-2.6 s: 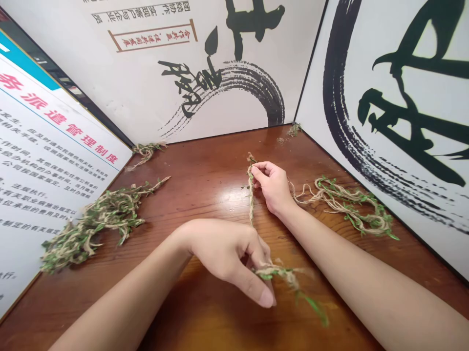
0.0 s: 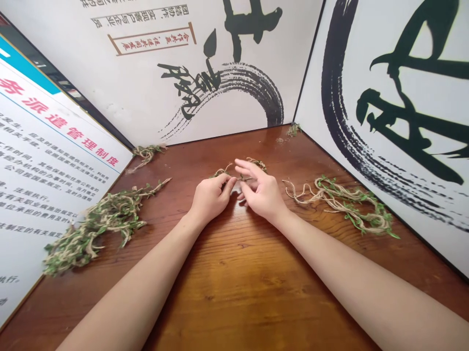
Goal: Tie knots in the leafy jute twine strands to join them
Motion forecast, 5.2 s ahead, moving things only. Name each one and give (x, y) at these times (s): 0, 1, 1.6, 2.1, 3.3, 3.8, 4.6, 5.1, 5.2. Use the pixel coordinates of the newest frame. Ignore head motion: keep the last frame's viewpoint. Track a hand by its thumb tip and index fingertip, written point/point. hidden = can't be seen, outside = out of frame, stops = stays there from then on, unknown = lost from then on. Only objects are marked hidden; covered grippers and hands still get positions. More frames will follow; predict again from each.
left hand: (234, 180)/(234, 186) (242, 183)/(244, 185) (239, 183)/(245, 183) (238, 184)/(234, 182) (235, 182)/(239, 185) (236, 181)/(238, 184) (235, 182)/(242, 179) (236, 182)/(242, 181) (235, 182)/(239, 182)
right hand: (241, 184)/(234, 161) (240, 179)/(242, 180) (239, 180)/(237, 178) (243, 175)/(240, 175) (242, 181)/(241, 182) stops

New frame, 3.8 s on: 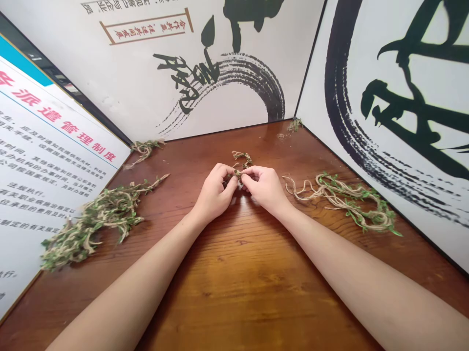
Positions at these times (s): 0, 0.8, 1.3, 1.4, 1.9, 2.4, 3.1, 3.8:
left hand: (235, 177)/(236, 180) (233, 178)/(241, 175) (235, 178)/(240, 177) (233, 178)/(237, 178) (234, 177)/(230, 180) (238, 177)/(238, 176) (235, 179)/(236, 180) (243, 185)/(239, 185)

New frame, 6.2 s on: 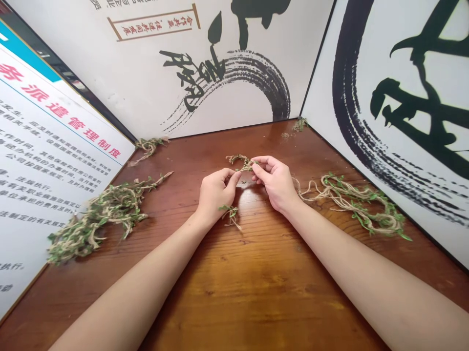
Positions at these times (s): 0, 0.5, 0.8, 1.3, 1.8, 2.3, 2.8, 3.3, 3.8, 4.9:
knotted leafy jute twine strand: (245, 167) (239, 168) (241, 167) (241, 167) (237, 168) stops
left hand: (240, 174)/(240, 181) (225, 166)/(222, 181) (226, 166)/(220, 181) (229, 166)/(225, 181) (234, 174)/(230, 176) (193, 177)/(168, 157) (235, 178)/(244, 169) (234, 175)/(235, 177) (241, 180)/(241, 181) (241, 177)/(245, 178)
right hand: (251, 165)/(252, 162) (252, 168)/(250, 164) (254, 168)/(253, 166) (257, 166)/(258, 163) (244, 173)/(242, 169) (253, 165)/(252, 169) (246, 170)/(244, 173) (251, 173)/(245, 154) (247, 178)/(238, 171) (234, 178)/(239, 178)

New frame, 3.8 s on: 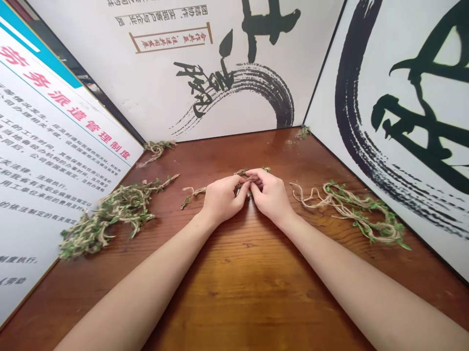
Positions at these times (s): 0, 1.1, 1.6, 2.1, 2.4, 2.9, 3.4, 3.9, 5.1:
right hand: (252, 183)/(243, 176) (240, 183)/(245, 182) (242, 182)/(244, 184) (244, 184)/(245, 186) (249, 173)/(253, 183) (247, 182)/(247, 188) (245, 185)/(243, 189) (248, 181)/(249, 182) (247, 183)/(247, 185)

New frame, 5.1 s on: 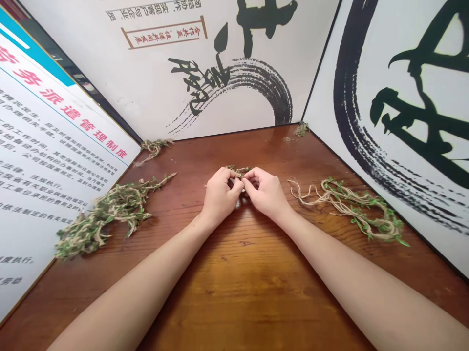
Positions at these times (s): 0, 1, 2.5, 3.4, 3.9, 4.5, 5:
left hand: (237, 180)/(238, 184) (235, 182)/(238, 187) (241, 180)/(244, 180) (239, 180)/(239, 184) (244, 182)/(242, 185) (245, 185)/(243, 185) (250, 190)/(246, 190)

